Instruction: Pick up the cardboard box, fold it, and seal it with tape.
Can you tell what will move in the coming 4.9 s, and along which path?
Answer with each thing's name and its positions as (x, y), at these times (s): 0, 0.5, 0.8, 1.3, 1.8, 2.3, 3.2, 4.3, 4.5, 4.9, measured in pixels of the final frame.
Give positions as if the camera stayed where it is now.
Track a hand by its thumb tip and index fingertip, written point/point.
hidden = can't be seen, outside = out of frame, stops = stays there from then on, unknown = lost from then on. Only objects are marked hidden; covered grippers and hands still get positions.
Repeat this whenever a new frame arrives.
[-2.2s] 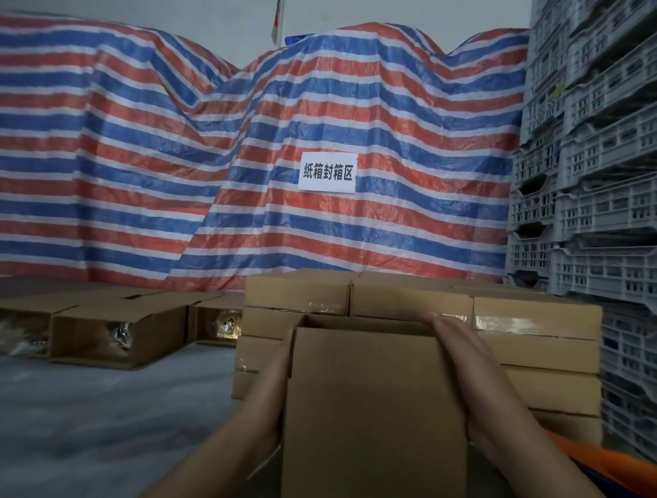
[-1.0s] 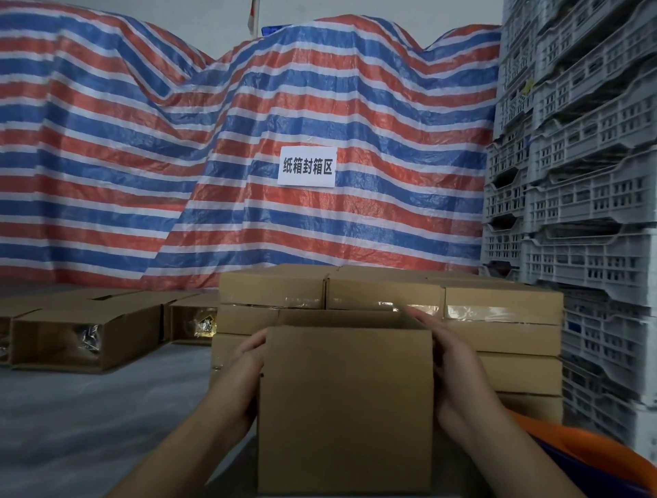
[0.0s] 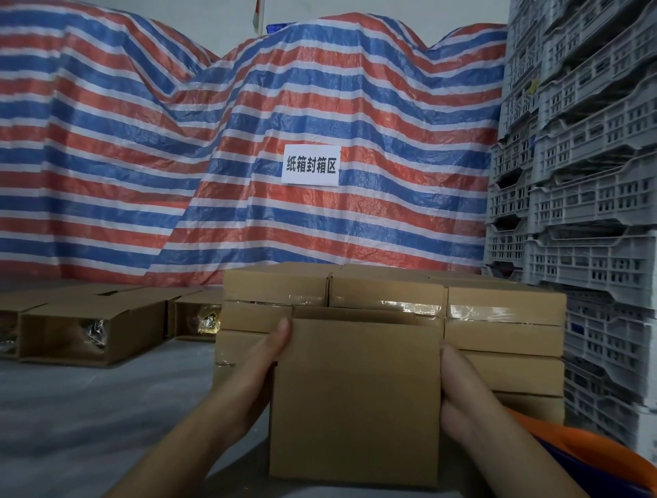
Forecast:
brown cardboard box: (356, 398) (354, 409) (353, 412) (354, 413) (353, 413) (352, 414) (358, 429) (356, 434) stops
orange and blue tape dispenser: (585, 459) (585, 459) (585, 459) (585, 459) (585, 459) (585, 459) (554, 462) (401, 306) (399, 306) (393, 308)
left hand: (289, 328)/(308, 335) (299, 332)/(313, 343) (294, 338)/(312, 344) (294, 340)/(298, 311) (291, 343)/(305, 344) (342, 319)/(341, 327) (393, 383)/(375, 340) (305, 278)/(348, 318) (301, 268)/(335, 305) (321, 276)/(328, 288)
right hand: (404, 342)/(389, 338) (407, 338)/(397, 327) (400, 336)/(391, 328) (399, 341)/(394, 318) (394, 340)/(386, 331) (396, 348)/(388, 335) (504, 440)/(539, 455) (384, 249)/(383, 280) (380, 251)/(378, 281) (370, 253)/(370, 281)

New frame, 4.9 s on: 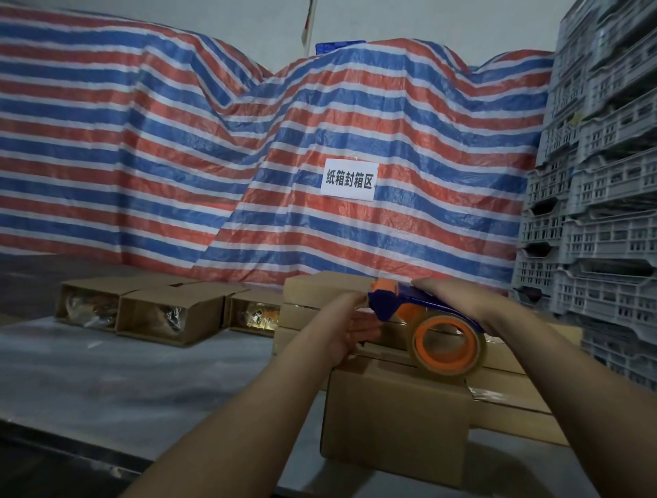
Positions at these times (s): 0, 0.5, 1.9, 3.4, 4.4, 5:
brown cardboard box: (396, 417) (396, 417) (396, 417) (398, 415) (405, 414) (409, 427)
orange and blue tape dispenser: (431, 327) (431, 326) (421, 339) (414, 342) (497, 359) (506, 367)
left hand: (373, 295)/(376, 304) (372, 313)/(376, 316) (309, 327)/(313, 337) (348, 341)/(348, 355) (356, 345)/(350, 361) (452, 398)/(414, 356)
right hand: (411, 279)/(410, 301) (413, 277)/(412, 300) (390, 307)/(389, 316) (392, 318)/(386, 321) (444, 318)/(459, 326) (448, 321)/(465, 333)

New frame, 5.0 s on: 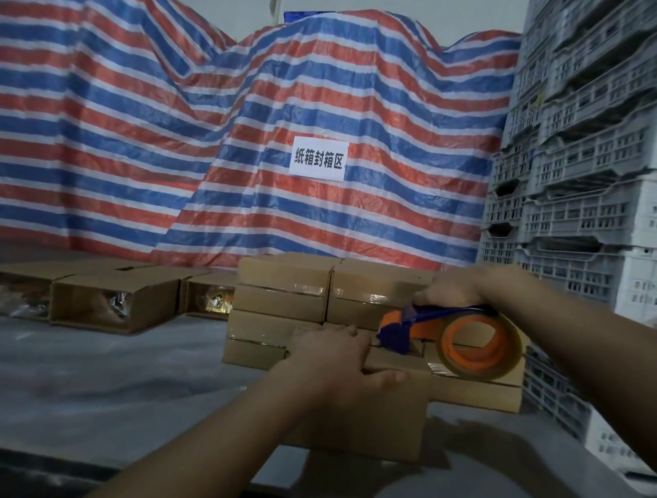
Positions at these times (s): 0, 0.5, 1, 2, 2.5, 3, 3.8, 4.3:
brown cardboard box: (359, 406) (358, 402) (358, 399) (353, 399) (353, 396) (353, 398) (363, 349) (330, 181)
orange and blue tape dispenser: (455, 339) (480, 372) (504, 405) (477, 412) (538, 432) (538, 432) (538, 432) hidden
left hand: (404, 374)/(371, 333) (402, 370)/(366, 340) (433, 379)/(426, 323) (434, 387)/(428, 345) (435, 385)/(427, 344) (431, 391)/(426, 329) (327, 321)/(310, 292) (301, 155)/(289, 169)

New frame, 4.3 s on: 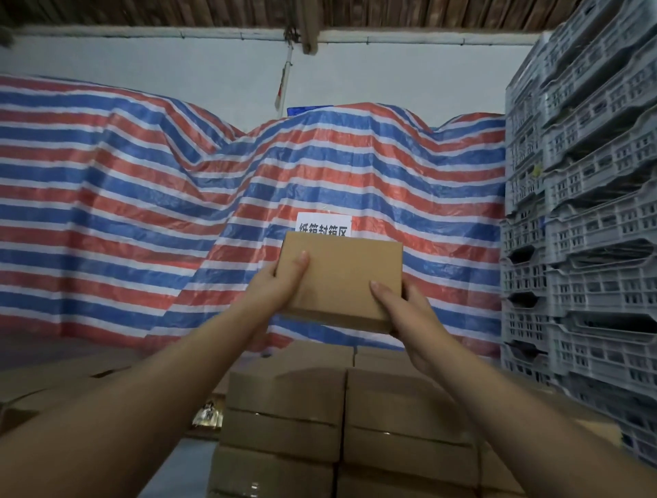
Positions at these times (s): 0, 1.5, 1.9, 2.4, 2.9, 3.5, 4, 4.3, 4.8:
brown cardboard box: (341, 280) (315, 337) stops
brown cardboard box: (67, 395) (67, 395) (67, 395) (70, 420) (72, 424) (78, 470) outside outside outside
left hand: (306, 250)/(292, 262) (181, 312)/(178, 316) (76, 401)/(86, 385) (74, 398)/(94, 386) (38, 377)/(51, 367) (54, 374)/(59, 368) (221, 447)/(221, 444) (310, 452)/(305, 457) (305, 425)/(322, 462)
right hand: (369, 281)/(383, 273) (269, 277)/(284, 281) (151, 339)/(166, 337) (98, 418)/(115, 407) (139, 387)/(132, 394) (176, 377)/(180, 372) (347, 440)/(349, 437) (420, 461)/(420, 461) (422, 466)/(422, 475)

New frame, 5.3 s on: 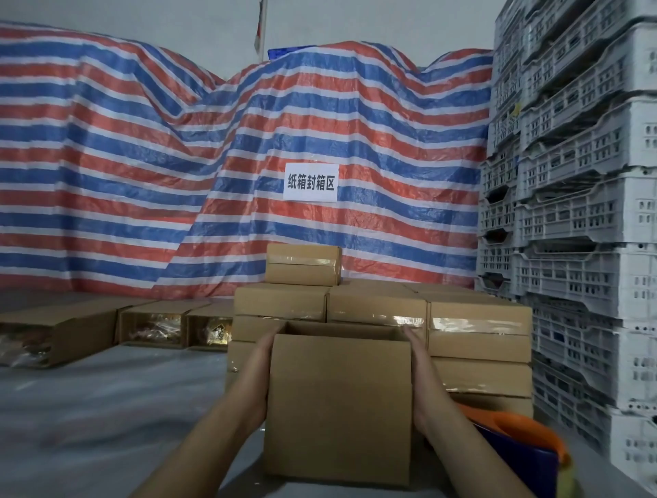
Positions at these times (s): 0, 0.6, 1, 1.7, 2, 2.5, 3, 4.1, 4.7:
brown cardboard box: (339, 404) (340, 404) (341, 406) (340, 404) (341, 404) (339, 404) (340, 410) (338, 418) (338, 417)
left hand: (282, 328)/(311, 346) (283, 325)/(311, 345) (293, 335)/(309, 347) (295, 352)/(298, 338) (297, 351)/(305, 344) (262, 328)/(307, 355) (294, 345)/(299, 349) (286, 357)/(300, 350) (329, 350)/(335, 342)
right hand: (404, 323)/(373, 346) (384, 311)/(376, 306) (354, 339)/(359, 349) (372, 313)/(365, 329) (406, 346)/(390, 340) (412, 349)/(390, 362) (416, 351)/(393, 356) (388, 358)/(392, 327) (388, 358)/(371, 358)

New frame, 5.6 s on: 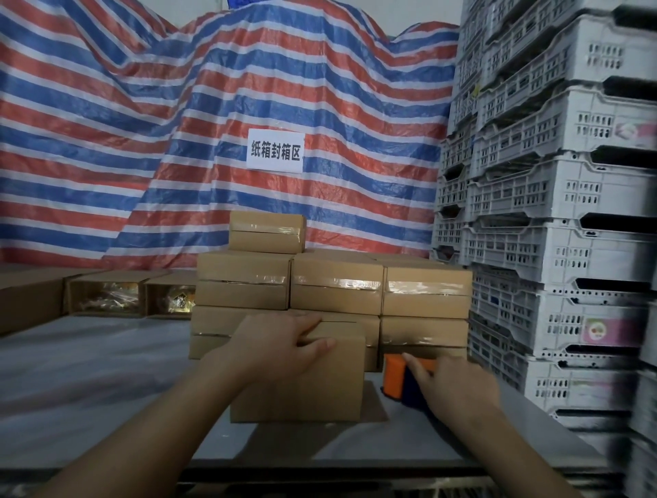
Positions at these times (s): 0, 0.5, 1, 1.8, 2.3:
orange and blue tape dispenser: (421, 383) (410, 373) (308, 262) (274, 271) (289, 278)
left hand: (334, 337)/(323, 308) (298, 291)/(307, 304) (271, 266)/(300, 297) (273, 276)/(281, 284) (247, 292)/(254, 289)
right hand: (406, 358)/(429, 370) (410, 345)/(439, 369) (337, 228)/(335, 252) (312, 241)/(312, 261) (317, 247)/(321, 266)

